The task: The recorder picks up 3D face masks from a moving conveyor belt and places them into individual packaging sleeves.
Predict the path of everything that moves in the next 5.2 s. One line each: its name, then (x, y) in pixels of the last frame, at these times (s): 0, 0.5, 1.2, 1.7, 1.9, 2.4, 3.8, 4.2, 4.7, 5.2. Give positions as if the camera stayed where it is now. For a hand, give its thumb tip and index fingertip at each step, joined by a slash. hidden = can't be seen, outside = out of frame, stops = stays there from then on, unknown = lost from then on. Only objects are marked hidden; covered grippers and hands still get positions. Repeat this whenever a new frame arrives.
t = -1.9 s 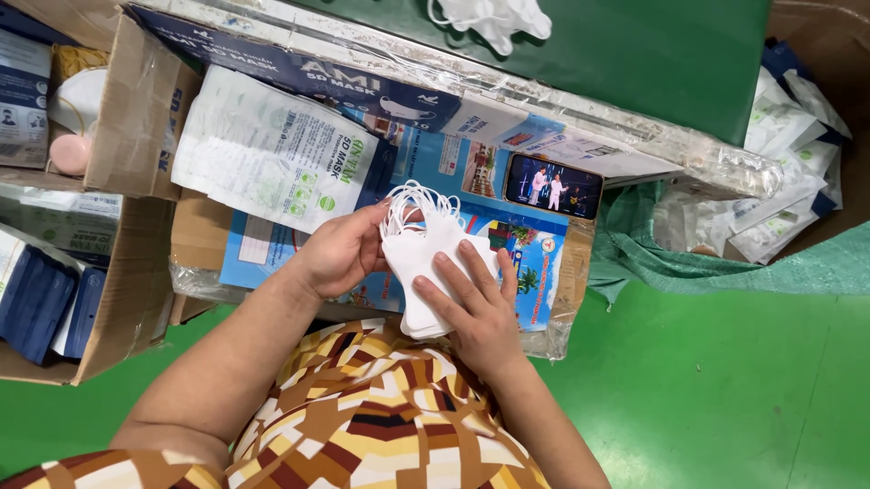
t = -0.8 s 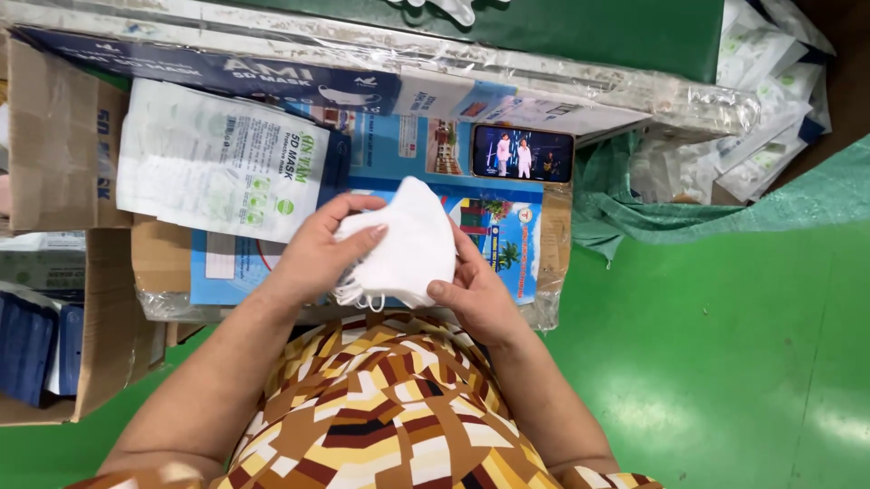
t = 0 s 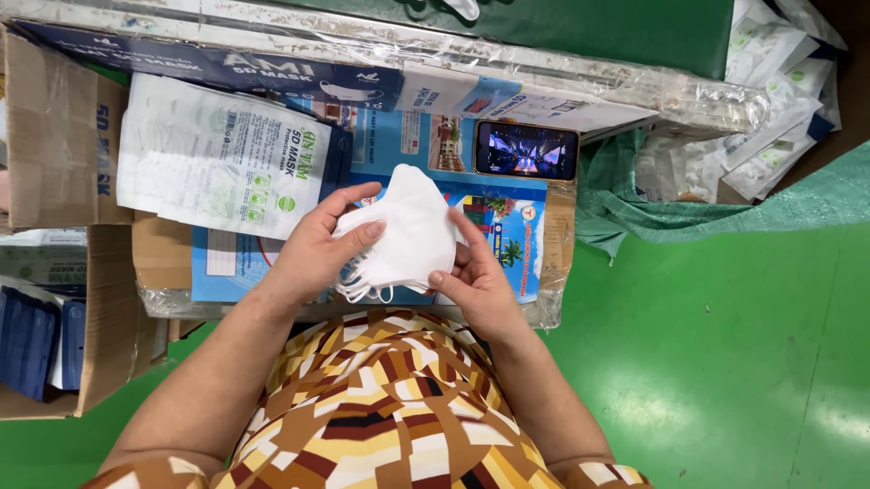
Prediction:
left hand: (380, 228)/(381, 191) (381, 231)/(383, 196) (381, 234)/(385, 200) (382, 234)/(376, 181) (386, 238)/(393, 192) (388, 241)/(392, 219) (376, 235)/(384, 224) (389, 241)/(395, 218) stops
right hand: (433, 278)/(453, 210) (432, 277)/(450, 213) (433, 275)/(450, 225) (435, 276)/(448, 235) (438, 279)/(442, 264) (451, 260)/(437, 252) (433, 275)/(428, 254) (418, 293)/(403, 289) (418, 296)/(401, 293) (430, 278)/(447, 252)

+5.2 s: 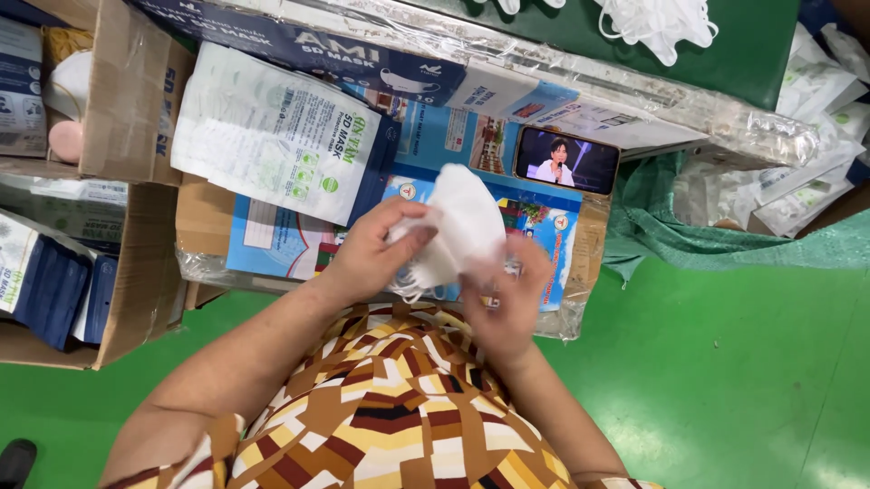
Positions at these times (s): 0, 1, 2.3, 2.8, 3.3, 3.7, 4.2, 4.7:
stack of white face masks: (451, 228) (425, 227) hidden hidden hidden hidden hidden hidden
stack of white face masks: (659, 22) (659, 22) (659, 22) (659, 22) (659, 22) outside (472, 205) (468, 208)
white and navy mask sleeve: (288, 140) (279, 130) (431, 225) (446, 246) (747, 113) (869, 60) hidden hidden
left hand: (425, 237)/(434, 216) (365, 170)/(362, 153) (428, 172)/(425, 167) (466, 223)/(464, 208) (612, 30)/outside outside (425, 217)/(437, 118) (430, 234)/(472, 172)
right hand: (461, 275)/(482, 251) (447, 253)/(432, 222) (449, 239)/(453, 221) (471, 226)/(467, 213) (650, 214)/(630, 193) (584, 233)/(571, 206) (462, 230)/(501, 184) (442, 226)/(453, 197)

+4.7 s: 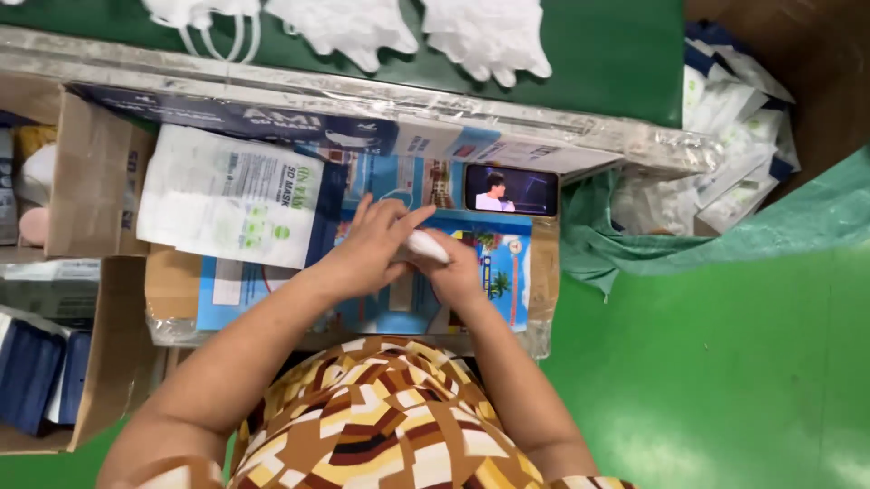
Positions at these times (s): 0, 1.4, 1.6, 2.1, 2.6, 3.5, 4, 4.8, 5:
stack of white face masks: (426, 247) (383, 277) (421, 260) (425, 248) hidden hidden hidden hidden hidden
stack of white face masks: (487, 34) (487, 34) (487, 34) (487, 34) (487, 34) (519, 12) (464, 228) (429, 301) (499, 284)
white and navy mask sleeve: (245, 198) (336, 226) (362, 225) (376, 285) (396, 265) (699, 84) hidden hidden hidden
left hand: (400, 276)/(427, 215) (375, 260)/(362, 260) (391, 272)/(379, 271) (396, 232)/(391, 217) (402, 235)/(402, 233) (542, 78)/outside (428, 228)/(430, 172) (357, 250)/(369, 213) (328, 238)/(319, 207)
right hand: (411, 267)/(417, 240) (395, 265)/(404, 246) (411, 244)/(420, 235) (411, 275)/(411, 251) (416, 295)/(416, 271) (512, 247)/(498, 230) (490, 233)/(494, 201) (440, 298)/(428, 280) (462, 259)/(457, 252)

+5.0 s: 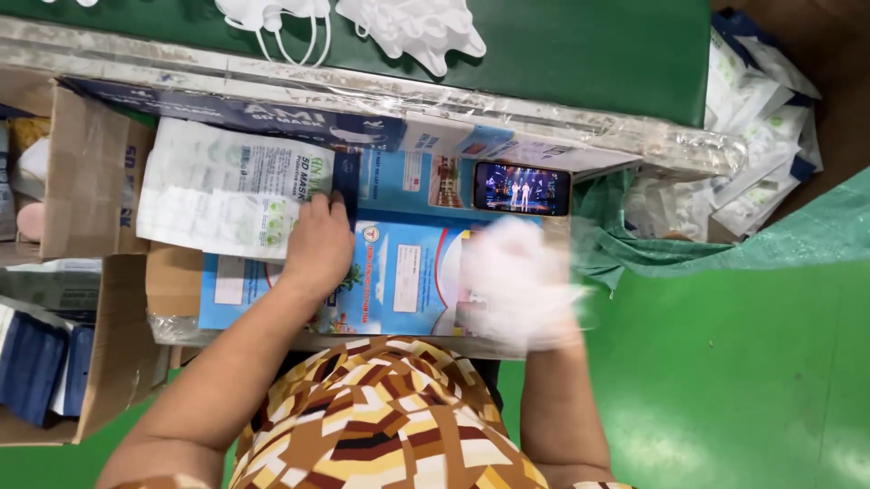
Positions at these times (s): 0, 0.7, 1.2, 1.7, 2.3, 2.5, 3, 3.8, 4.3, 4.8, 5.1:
stack of white face masks: (517, 283) (445, 256) (425, 251) hidden hidden hidden hidden hidden hidden hidden hidden
stack of white face masks: (415, 27) (415, 27) (415, 27) (415, 27) (415, 27) (415, 27) (415, 27) (415, 27) (594, 34) (422, 236) (418, 237)
white and navy mask sleeve: (252, 190) (391, 205) (389, 284) (409, 274) (413, 302) (442, 258) (771, 112) hidden hidden hidden hidden
white and navy mask sleeve: hidden hidden (419, 195) (419, 195) (419, 195) (419, 195) (484, 238) (250, 172) stops
left hand: (344, 227)/(336, 195) (393, 254)/(383, 252) (400, 222)/(396, 219) (417, 219)/(402, 215) (430, 275)/(427, 267) (415, 232)/(417, 214) (417, 258)/(439, 244) (481, 105)/(487, 29) (531, 68)/(544, 38) (391, 271)/(401, 189) (392, 261)/(420, 202)
right hand: (480, 256)/(475, 247) (430, 248)/(439, 237) (423, 278)/(418, 254) (424, 285)/(428, 255) (440, 278)/(436, 275) (502, 266)/(495, 269) (585, 222)/(570, 209) (456, 254)/(458, 247) (524, 234)/(523, 210) (430, 257)/(445, 221) (412, 274)/(446, 222)

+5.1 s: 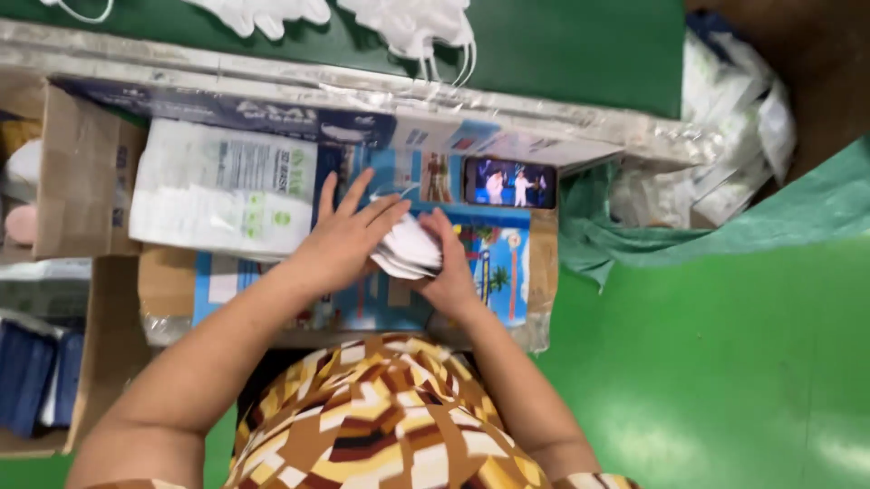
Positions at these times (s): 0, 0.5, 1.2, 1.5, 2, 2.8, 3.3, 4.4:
stack of white face masks: (406, 244) (444, 300) (417, 254) (423, 254) (421, 246) hidden hidden hidden
stack of white face masks: (415, 23) (415, 23) (415, 23) (415, 23) (415, 23) (415, 23) outside (400, 256)
white and navy mask sleeve: (234, 189) (234, 189) (238, 196) (358, 204) (382, 290) (415, 284) (751, 86) hidden
left hand: (382, 269)/(407, 210) (344, 247)/(346, 212) (340, 211)/(334, 208) (386, 253)/(379, 250) (390, 229)/(386, 222) (428, 240)/(428, 230) (554, 50)/outside (383, 260)/(403, 205)
right hand: (402, 281)/(434, 229) (453, 296)/(445, 284) (430, 278)/(422, 250) (417, 249)/(420, 235) (414, 284)/(408, 260) (473, 269)/(467, 257) (523, 257)/(512, 243) (388, 281)/(408, 227)

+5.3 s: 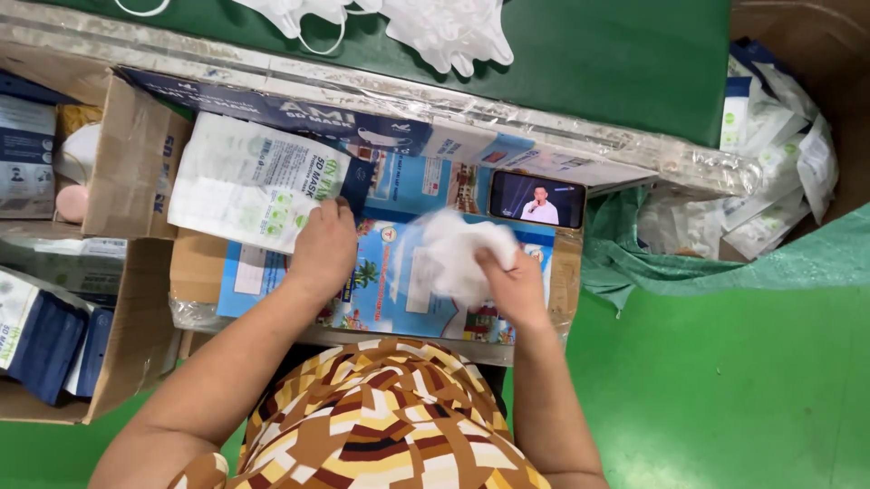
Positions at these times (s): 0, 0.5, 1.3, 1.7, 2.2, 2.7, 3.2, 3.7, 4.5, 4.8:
stack of white face masks: (459, 255) (404, 286) (435, 251) hidden hidden hidden hidden hidden hidden hidden
stack of white face masks: (449, 30) (449, 30) (449, 30) (449, 30) (449, 30) (587, 80) (441, 253) (444, 268) (410, 283) (438, 253)
white and navy mask sleeve: (269, 183) (320, 179) (391, 297) (406, 286) (556, 200) (762, 115) stops
white and navy mask sleeve: hidden hidden (309, 190) (309, 190) (309, 190) (309, 190) (309, 190) (309, 190) (283, 179) (390, 200)
left hand: (341, 232)/(341, 201) (360, 222)/(352, 220) (402, 227)/(399, 227) (415, 245)/(407, 240) (449, 139)/(446, 98) (535, 92)/(549, 55) (414, 287)/(441, 206) (421, 268)/(452, 227) (358, 208)/(347, 206) (399, 260)/(385, 253)
right hand: (480, 272)/(477, 248) (415, 281)/(416, 250) (422, 289)/(415, 267) (436, 282)/(437, 259) (567, 250)/(560, 240) (561, 258)/(555, 236) (435, 280)/(483, 227) (437, 272)/(440, 247) (430, 289)/(429, 265) (430, 248)/(433, 237)

